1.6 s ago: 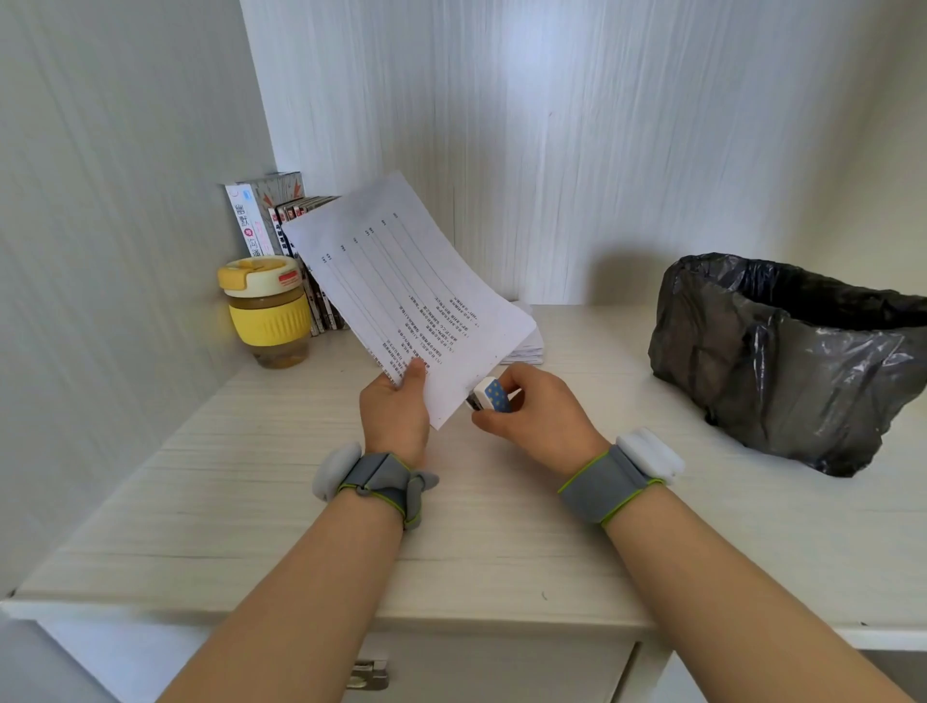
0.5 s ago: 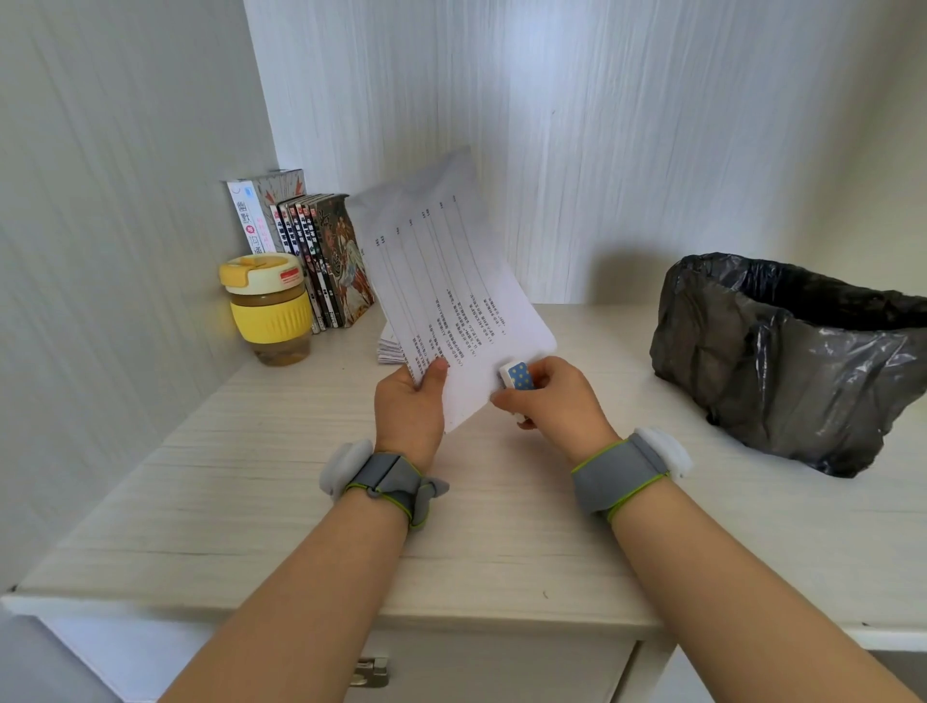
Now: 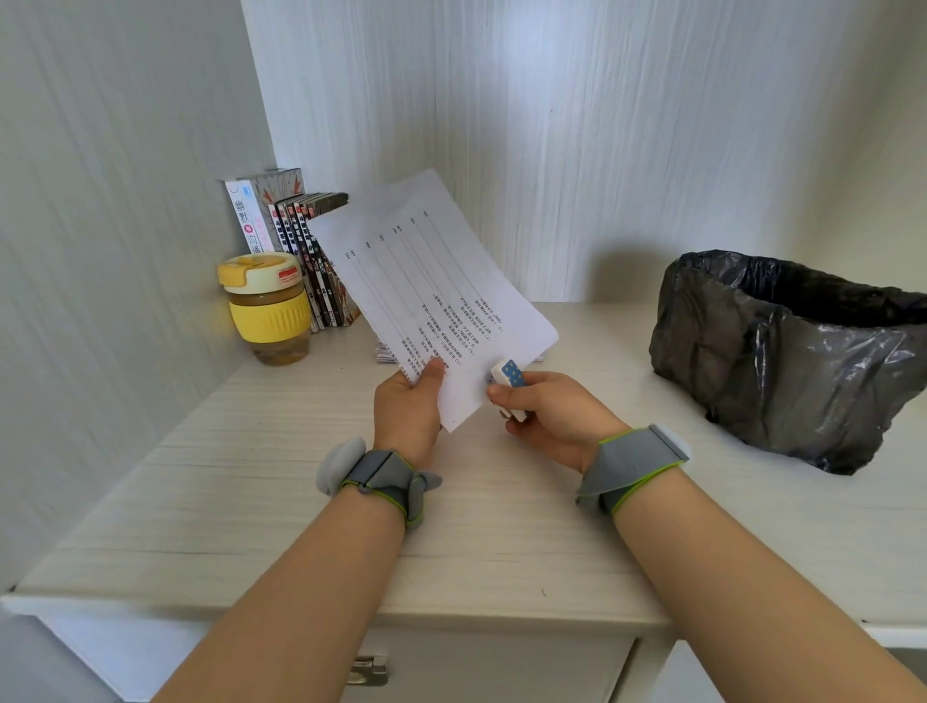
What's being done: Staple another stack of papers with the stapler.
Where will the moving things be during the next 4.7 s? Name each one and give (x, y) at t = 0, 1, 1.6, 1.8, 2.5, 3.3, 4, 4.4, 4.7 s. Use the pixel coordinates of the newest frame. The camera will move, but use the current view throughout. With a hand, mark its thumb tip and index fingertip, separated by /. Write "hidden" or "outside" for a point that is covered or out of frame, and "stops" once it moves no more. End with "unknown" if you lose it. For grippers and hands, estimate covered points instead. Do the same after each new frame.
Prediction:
thin set of printed papers: (433, 294) (434, 293) (437, 293) (438, 293) (432, 308) (429, 363) stops
small blue and white stapler: (510, 386) (486, 419) (487, 425) (487, 424) (495, 415) (507, 413) (506, 418) stops
left hand: (435, 354)/(441, 352) (443, 357)/(448, 351) (449, 358)/(458, 355) (448, 357)/(456, 355) (451, 361)/(460, 368) (494, 361)/(510, 402) (502, 373)/(511, 412) (501, 375)/(509, 415) (497, 380)/(503, 409)
right hand: (483, 394)/(485, 387) (470, 392)/(458, 400) (463, 397)/(457, 411) (463, 397)/(459, 411) (464, 388)/(465, 403) (480, 386)/(475, 399) (481, 395)/(477, 405) stops

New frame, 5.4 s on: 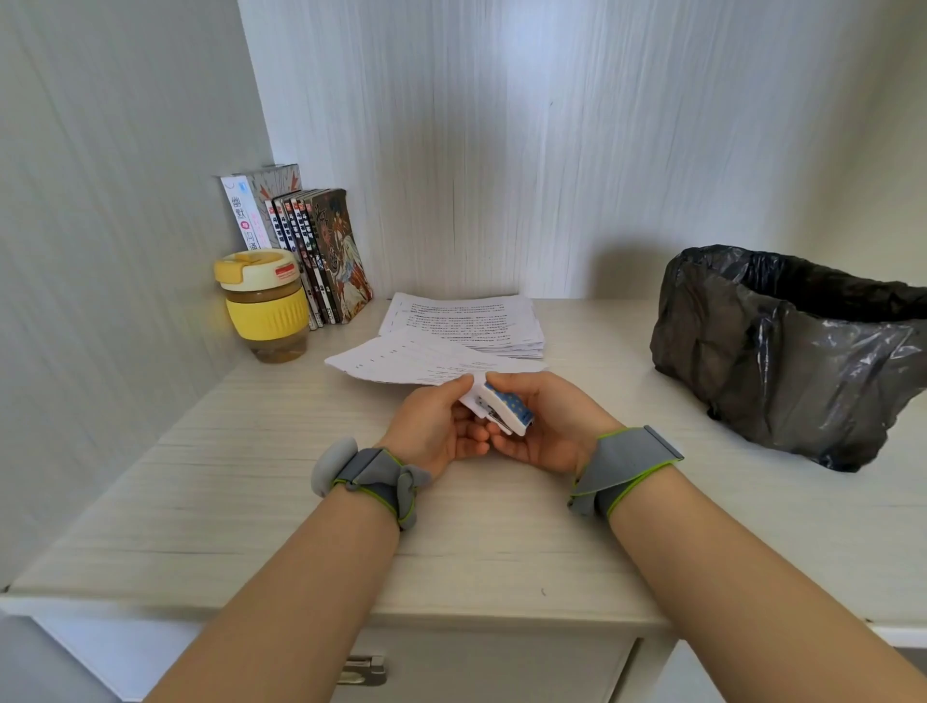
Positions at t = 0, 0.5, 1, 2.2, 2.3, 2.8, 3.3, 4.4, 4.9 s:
thin set of printed papers: (432, 361) (430, 364) (424, 362) (433, 362) (434, 362) (441, 364) (443, 365) (448, 367) (463, 369)
small blue and white stapler: (505, 410) (496, 410) (494, 400) (510, 387) (515, 383) (525, 395) (528, 395) stops
left hand: (474, 373)/(497, 400) (481, 385)/(497, 396) (483, 392)/(489, 395) (476, 381)/(493, 382) (477, 383)/(493, 379) (482, 385)/(498, 378) (479, 388)/(498, 407) (482, 392)/(502, 404) (445, 352)/(445, 406)
right hand: (479, 378)/(472, 399) (472, 376)/(521, 421) (473, 403)/(506, 412) (494, 392)/(507, 393) (496, 386)/(509, 387) (496, 371)/(495, 395) (514, 366)/(502, 386) stops

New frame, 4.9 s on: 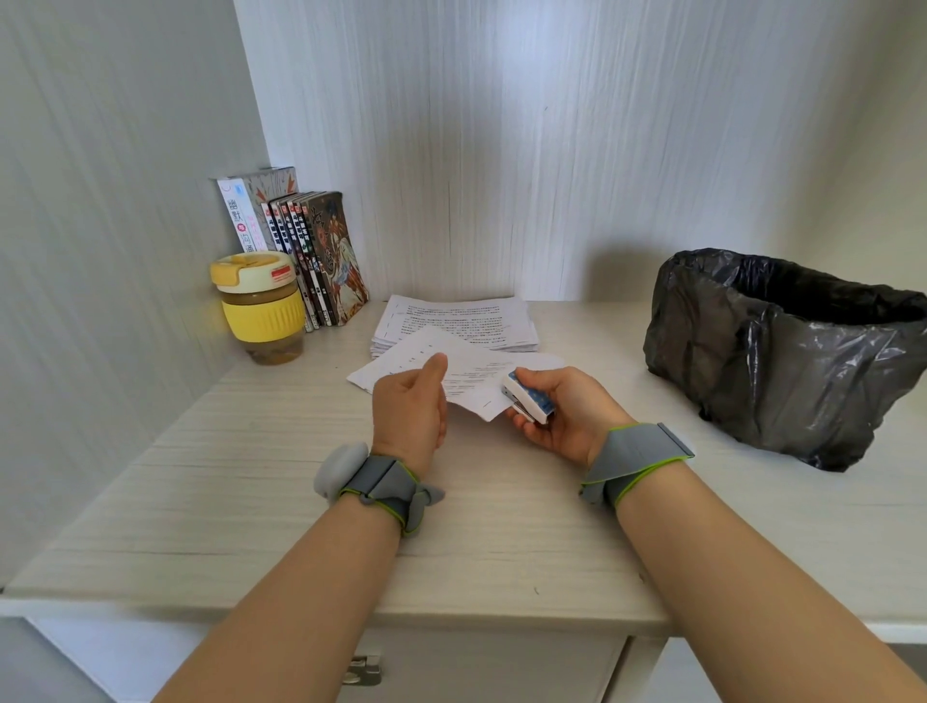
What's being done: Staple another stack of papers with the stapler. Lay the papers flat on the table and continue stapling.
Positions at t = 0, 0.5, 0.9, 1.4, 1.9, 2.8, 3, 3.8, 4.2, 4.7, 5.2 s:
thin set of printed papers: (458, 371) (406, 393) (408, 393) (409, 394) (407, 394) (407, 401) (400, 408) (408, 415) stops
small blue and white stapler: (527, 397) (519, 420) (519, 422) (519, 422) (517, 423) (526, 436) (522, 431) (521, 427) (519, 425) (522, 428) (530, 420)
left hand: (440, 354)/(440, 407) (488, 385)/(493, 387) (485, 389)/(497, 382) (483, 393)/(493, 383) (482, 398)/(491, 388) (501, 405)/(508, 398) (493, 396)/(501, 391) (497, 441)/(505, 401) (500, 426)/(517, 410) (498, 425)/(516, 415) (503, 444)/(496, 395)
right hand: (507, 374)/(502, 386) (489, 401)/(490, 416) (490, 404)/(492, 416) (492, 408)/(496, 417) (491, 412)/(497, 420) (491, 415)/(519, 409) (500, 433)/(506, 419) (521, 437)/(503, 421) (521, 438)/(504, 420) (516, 441)/(508, 423) (526, 429)/(515, 409)

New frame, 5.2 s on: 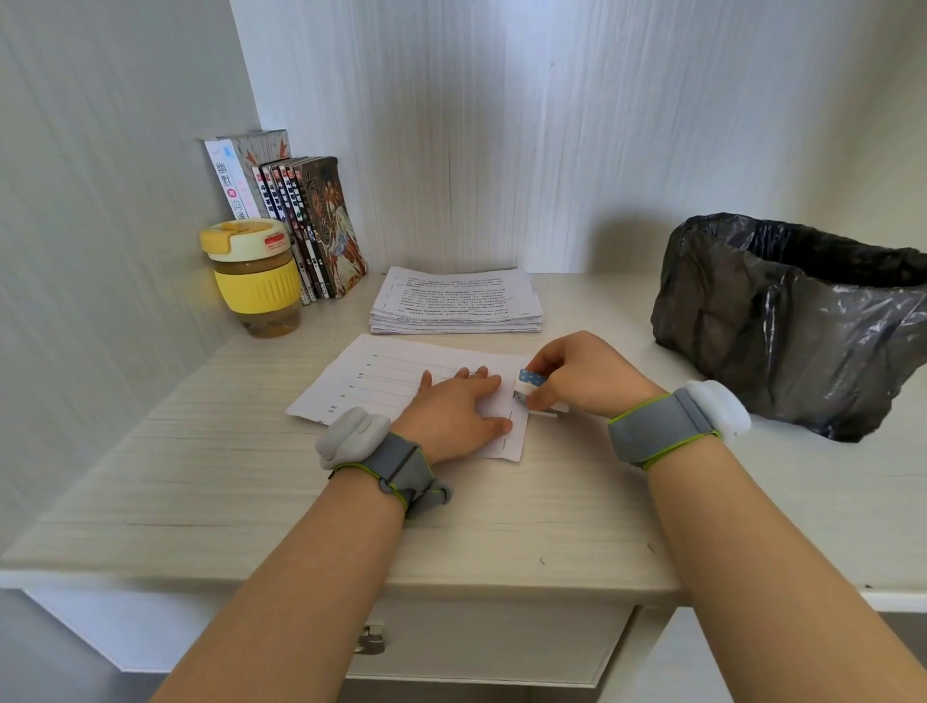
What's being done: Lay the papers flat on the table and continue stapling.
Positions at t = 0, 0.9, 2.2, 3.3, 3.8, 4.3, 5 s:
small blue and white stapler: (535, 391) (541, 400) (538, 403) (538, 412) (539, 409) (537, 402) (530, 394)
left hand: (507, 416)/(499, 367) (498, 405)/(516, 378) (498, 404)/(517, 381) (456, 408)/(514, 372) (477, 408)/(522, 373) (516, 404)/(526, 364) (517, 399)/(513, 374)
right hand: (530, 401)/(520, 381) (516, 380)/(519, 382) (512, 386)/(517, 386) unknown

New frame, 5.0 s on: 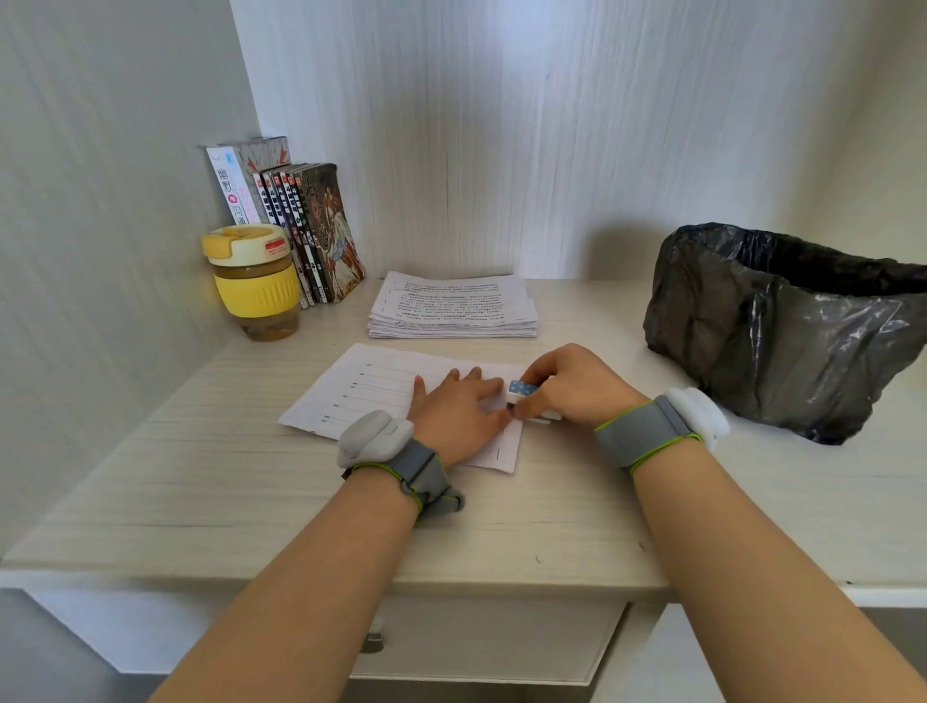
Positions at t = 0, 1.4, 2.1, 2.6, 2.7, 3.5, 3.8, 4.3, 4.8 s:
small blue and white stapler: (526, 397) (536, 381) stops
left hand: (513, 402)/(509, 378) (506, 413)/(504, 380) (503, 412)/(509, 375) (502, 413)/(511, 378) (502, 413)/(511, 378) (502, 415)/(514, 379) (502, 414)/(504, 367) (504, 415)/(517, 354) (501, 412)/(522, 355)
right hand: (512, 411)/(512, 397) (529, 382)/(527, 365) (530, 392)/(523, 373) stops

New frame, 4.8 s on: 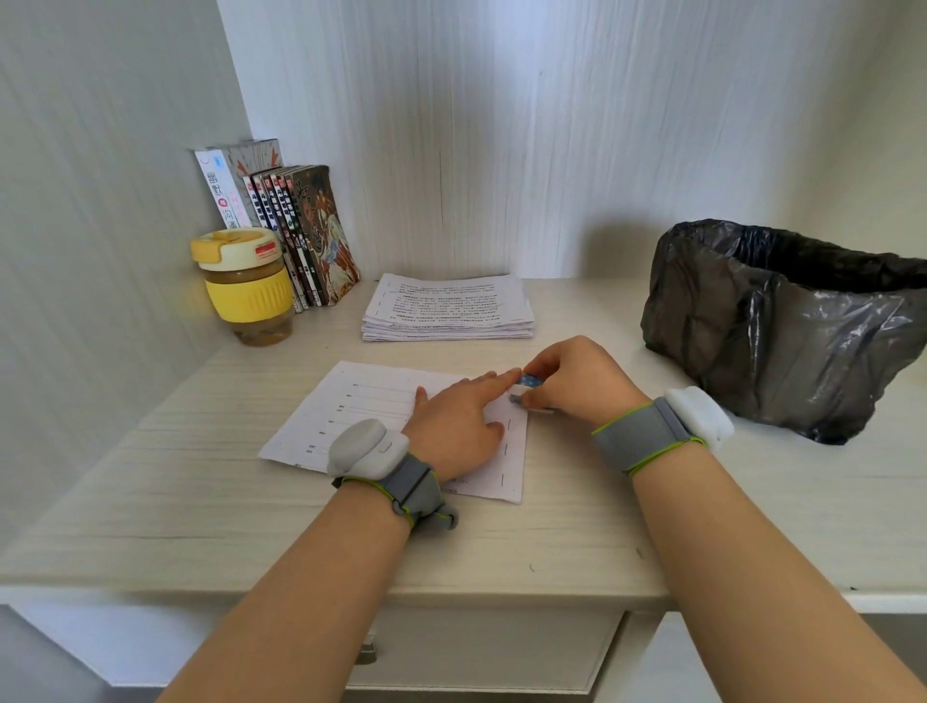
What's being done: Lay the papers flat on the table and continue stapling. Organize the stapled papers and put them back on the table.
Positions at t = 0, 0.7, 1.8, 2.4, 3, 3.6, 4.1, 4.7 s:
small blue and white stapler: (530, 390) (535, 397) (533, 400) (535, 401) (529, 390) (529, 389) (554, 384) hidden
left hand: (496, 416)/(517, 357) (487, 409)/(515, 358) (471, 410)/(515, 368) (504, 417)/(517, 364) (530, 429)/(490, 361) (530, 429)/(513, 381) (518, 418)/(496, 377) (530, 435)/(499, 381)
right hand: (520, 395)/(518, 376) (519, 377)/(515, 374) (521, 381)/(515, 375) (519, 382)/(514, 381) (519, 399)/(514, 382) (518, 394)/(513, 377) (543, 378)/(545, 372) (625, 363)/(631, 357)

